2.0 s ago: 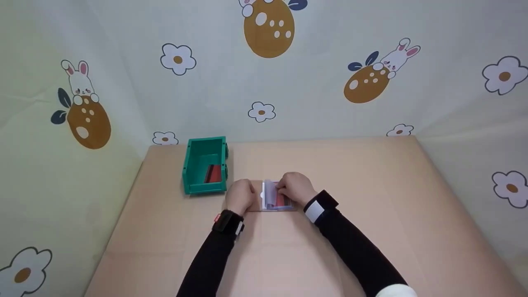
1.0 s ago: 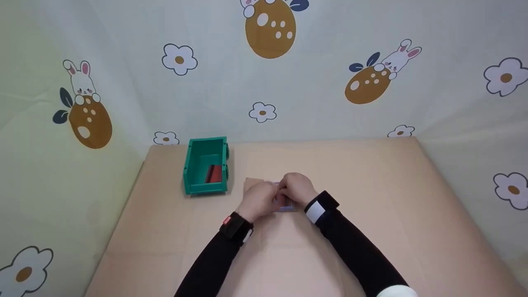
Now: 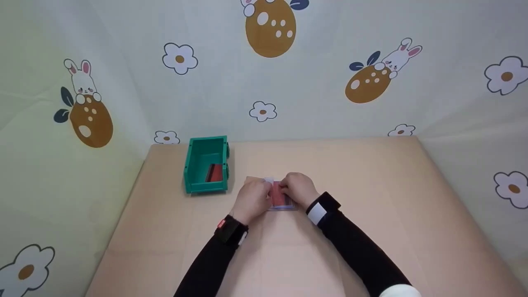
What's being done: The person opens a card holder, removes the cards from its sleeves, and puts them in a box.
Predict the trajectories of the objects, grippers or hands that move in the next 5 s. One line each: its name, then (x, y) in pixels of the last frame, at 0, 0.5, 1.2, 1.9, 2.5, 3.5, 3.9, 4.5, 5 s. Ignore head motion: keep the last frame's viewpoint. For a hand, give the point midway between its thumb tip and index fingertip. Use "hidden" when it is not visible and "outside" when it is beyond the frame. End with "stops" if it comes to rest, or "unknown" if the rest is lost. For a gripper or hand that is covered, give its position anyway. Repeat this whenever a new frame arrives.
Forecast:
left hand: (265, 199) (257, 198) (244, 202) (242, 200) (242, 201) (242, 201) (242, 202) (243, 198) (262, 194)

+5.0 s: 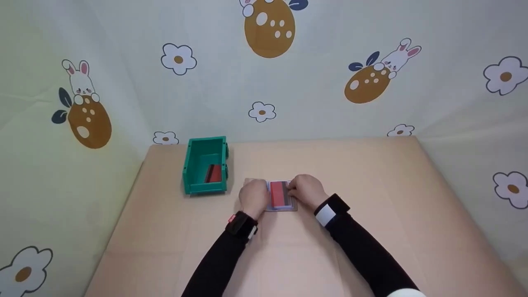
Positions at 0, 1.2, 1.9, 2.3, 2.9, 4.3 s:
red card with black stripe: (280, 194) (280, 194) (279, 194) (271, 193) (264, 194) (268, 179)
left hand: (261, 195) (265, 198) (265, 198) (258, 198) (252, 198) (253, 186)

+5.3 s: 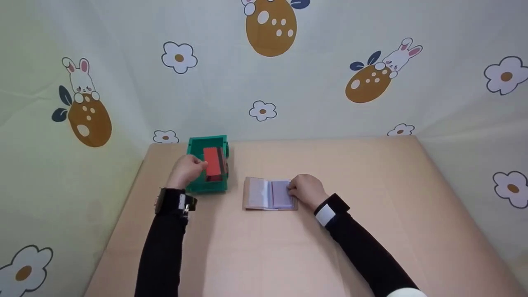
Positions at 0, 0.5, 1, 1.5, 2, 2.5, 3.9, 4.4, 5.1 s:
red card with black stripe: (214, 161) (208, 166) stops
left hand: (200, 169) (193, 171) (194, 172) (199, 171) (233, 181) (246, 197) stops

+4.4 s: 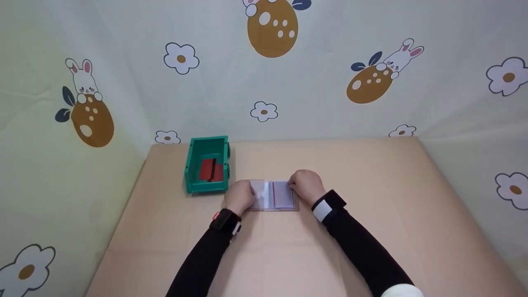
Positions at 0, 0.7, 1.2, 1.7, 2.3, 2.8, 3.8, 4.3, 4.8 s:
left hand: (248, 198) (249, 198) (248, 199) (249, 199) (274, 200) (276, 198) (255, 197) (245, 196) (245, 197)
right hand: (286, 187) (280, 191) stops

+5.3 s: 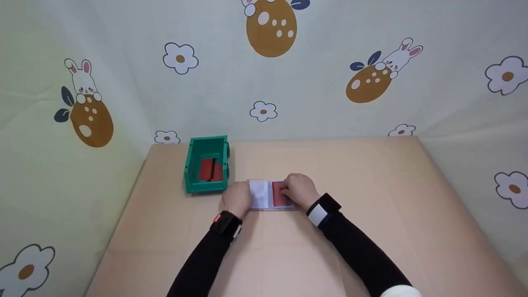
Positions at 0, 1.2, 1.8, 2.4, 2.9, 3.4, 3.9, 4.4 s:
left hand: (244, 194) (245, 191) (244, 194) (265, 195) (263, 197) (267, 198) stops

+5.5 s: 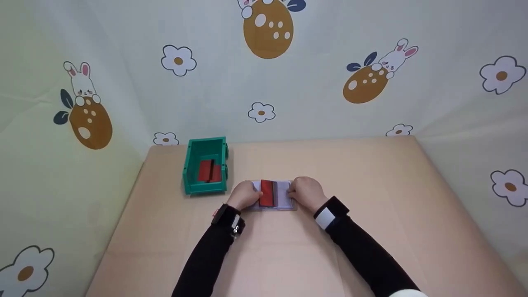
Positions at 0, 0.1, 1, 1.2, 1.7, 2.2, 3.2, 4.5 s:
red card with black stripe: (269, 194) (268, 194) (262, 189) (260, 183) (226, 161) (205, 163) (209, 171) (209, 170)
left hand: (255, 198) (255, 198) (248, 193) (244, 188) (212, 170) (191, 169) (192, 170) (234, 185)

